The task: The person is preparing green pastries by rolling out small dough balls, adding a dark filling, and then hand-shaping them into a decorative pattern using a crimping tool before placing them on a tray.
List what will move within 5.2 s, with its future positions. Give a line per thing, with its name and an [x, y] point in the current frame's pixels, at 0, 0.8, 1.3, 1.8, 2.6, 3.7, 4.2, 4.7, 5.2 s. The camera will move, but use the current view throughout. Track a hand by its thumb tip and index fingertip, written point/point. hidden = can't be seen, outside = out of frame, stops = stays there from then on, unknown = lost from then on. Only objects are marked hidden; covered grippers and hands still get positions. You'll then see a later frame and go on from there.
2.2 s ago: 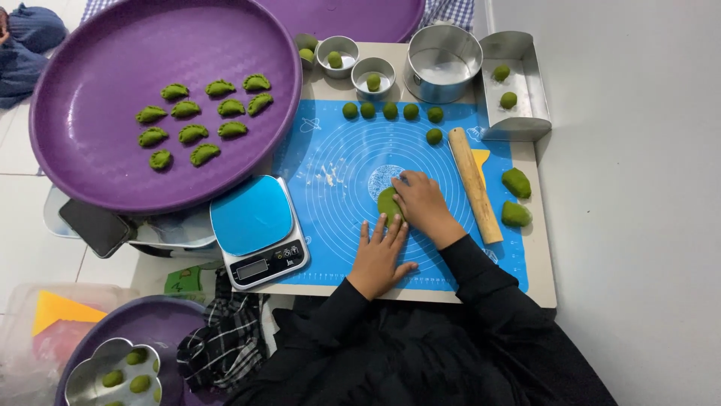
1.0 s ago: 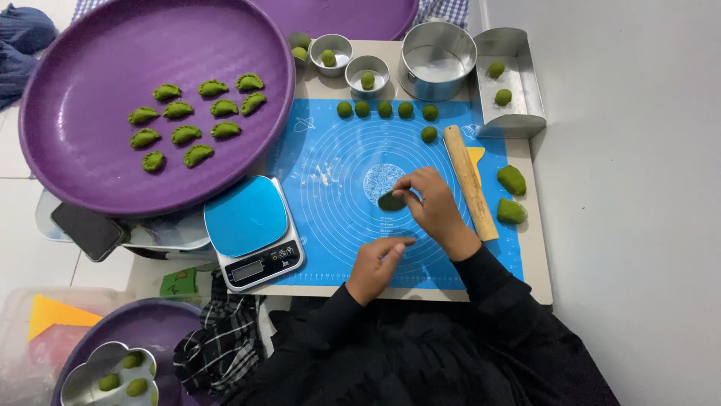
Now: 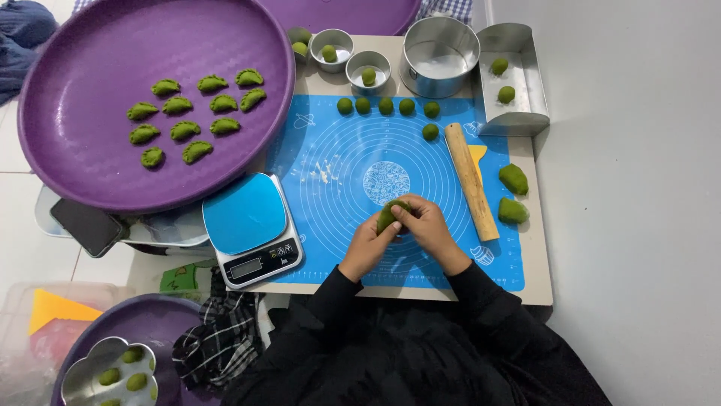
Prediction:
flat green dough wrapper: [391, 215] [379, 211] [380, 213] [378, 214] stops
yellow plastic scraper: [478, 161] [478, 161] [478, 161] [478, 161] [478, 161] [483, 164] [483, 162] [511, 141] [512, 167]
left hand: [398, 225]/[401, 212] [361, 196]/[384, 193] [360, 198]/[385, 195] [361, 200]/[385, 196] [362, 201]/[384, 197] [363, 201]/[386, 197] [384, 214]/[386, 202] [381, 211]/[384, 204] [373, 207]/[383, 201]
right hand: [390, 209]/[388, 210] [388, 228]/[385, 224] [503, 184]/[501, 179] [482, 165]/[489, 168] [479, 165]/[492, 168] [474, 159]/[501, 168] [478, 158]/[491, 170] [522, 149]/[525, 143] [529, 156]/[540, 158]

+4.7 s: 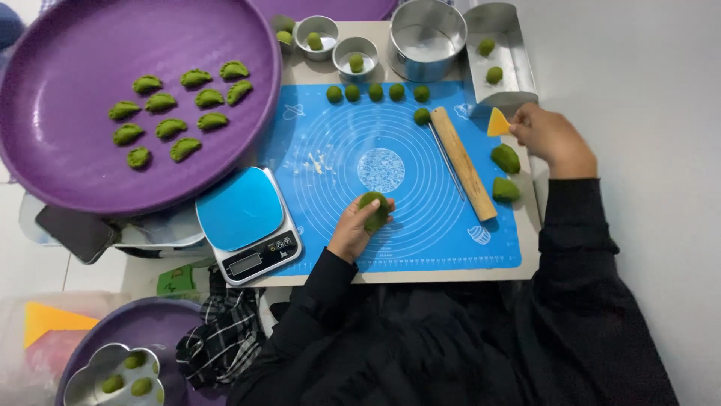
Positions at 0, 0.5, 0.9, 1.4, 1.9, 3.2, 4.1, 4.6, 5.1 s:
yellow plastic scraper: [504, 124] [506, 151] [499, 154] [498, 153] [503, 154] [485, 158] stops
left hand: [377, 201]/[380, 194] [369, 198]/[378, 191] stops
right hand: [515, 132]/[518, 126] [522, 139]/[534, 140] [518, 128]/[519, 135] [519, 139]/[523, 145] [515, 153]/[522, 153] [496, 145]/[498, 148] [415, 170]/[409, 168] [395, 186]/[394, 181] [401, 186]/[397, 185]

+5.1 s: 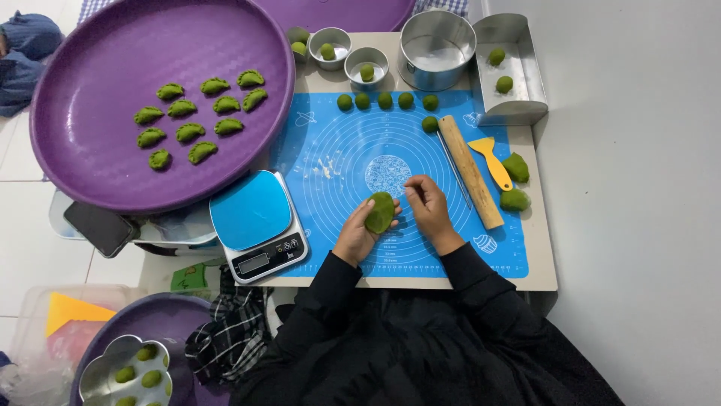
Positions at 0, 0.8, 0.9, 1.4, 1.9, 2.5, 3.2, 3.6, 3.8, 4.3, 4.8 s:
flat green dough wrapper: [380, 212] [379, 213] [379, 213] [379, 213] [380, 213] [379, 212] [379, 212] [380, 213] [380, 212] [383, 208] [394, 197]
small piece of green filling: [418, 191] [423, 187] [425, 186] [421, 193] [428, 183] [429, 193] [427, 189] [425, 187] [422, 190] [422, 194] [398, 197]
left hand: [371, 201]/[383, 191] [371, 201]/[383, 192] [371, 201]/[382, 192] [371, 202]/[382, 192] [371, 201]/[383, 192] [371, 200]/[383, 191] [371, 200]/[383, 192] [371, 202]/[384, 193] [372, 201]/[383, 192] [373, 196]/[386, 188] [376, 186]/[399, 182]
right hand: [408, 187]/[403, 186] [410, 184]/[413, 181] [416, 180]/[415, 177] [414, 184]/[403, 186] [421, 179]/[417, 167] [421, 183]/[417, 197] [424, 184]/[415, 183] [421, 183]/[418, 179] [409, 186]/[406, 180] [407, 187]/[403, 181] [394, 196]/[395, 187]

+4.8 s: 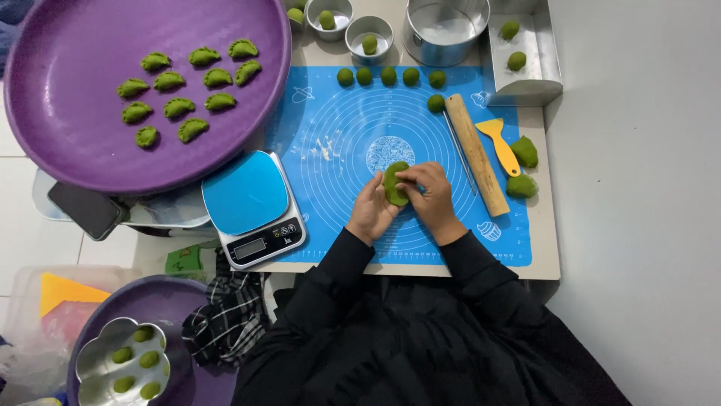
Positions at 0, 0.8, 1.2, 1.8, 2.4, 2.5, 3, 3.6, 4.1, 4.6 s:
left hand: [377, 172]/[400, 168] [392, 183]/[396, 169] [391, 184]/[396, 169] [382, 180]/[385, 162] [394, 183]/[403, 172] [394, 184]/[404, 175] [394, 184]/[406, 174] [404, 195]/[404, 177] [407, 194]/[403, 176] [399, 189]/[404, 177]
right hand: [396, 183]/[397, 174] [426, 181]/[411, 204] [419, 189]/[416, 163] [387, 209]/[376, 198] [394, 186]/[390, 190] [397, 181]/[394, 184] [404, 176]/[406, 172] [401, 180]/[398, 175] [403, 183]/[405, 181] [404, 184]/[404, 176]

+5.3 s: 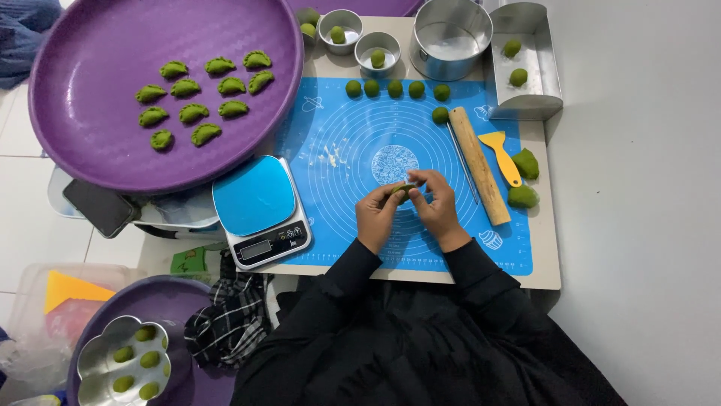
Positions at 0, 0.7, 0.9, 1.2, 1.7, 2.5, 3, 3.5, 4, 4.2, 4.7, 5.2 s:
left hand: [402, 191]/[404, 183] [403, 193]/[407, 184] [397, 189]/[403, 182] [412, 198]/[403, 177] [408, 199]/[410, 195] [411, 198]/[411, 194] [408, 201]/[410, 201] [405, 201]/[406, 209] [407, 199]/[411, 198] [403, 197]/[409, 193] [403, 191]/[411, 195] [396, 188]/[405, 191]
right hand: [407, 188]/[406, 173] [409, 188]/[409, 184] [410, 188]/[411, 171] [410, 186]/[409, 189] [409, 188]/[406, 190] [412, 187]/[407, 186] [407, 188]/[406, 192] [402, 193]/[403, 190] [405, 189]/[405, 191] [407, 187]/[405, 188] [407, 187]/[404, 188] [400, 192]/[400, 181]

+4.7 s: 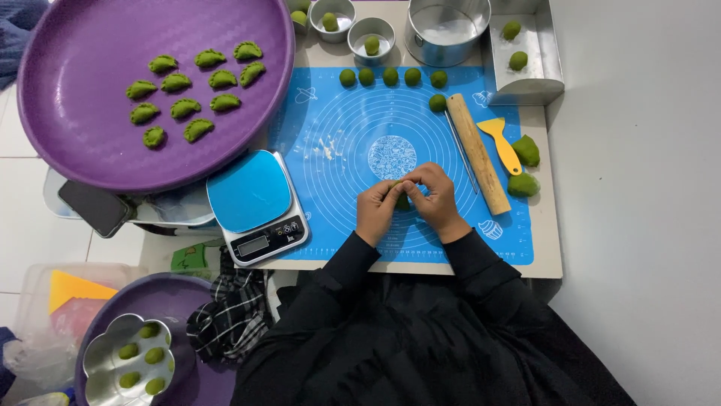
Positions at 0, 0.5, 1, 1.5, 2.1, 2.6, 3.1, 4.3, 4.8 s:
left hand: [400, 183]/[408, 187] [393, 180]/[402, 183] [392, 180]/[396, 180] [397, 182]/[394, 164] [401, 186]/[406, 187] [405, 187]/[399, 178] [408, 190]/[397, 174] [398, 188]/[393, 164] [414, 194]/[398, 170]

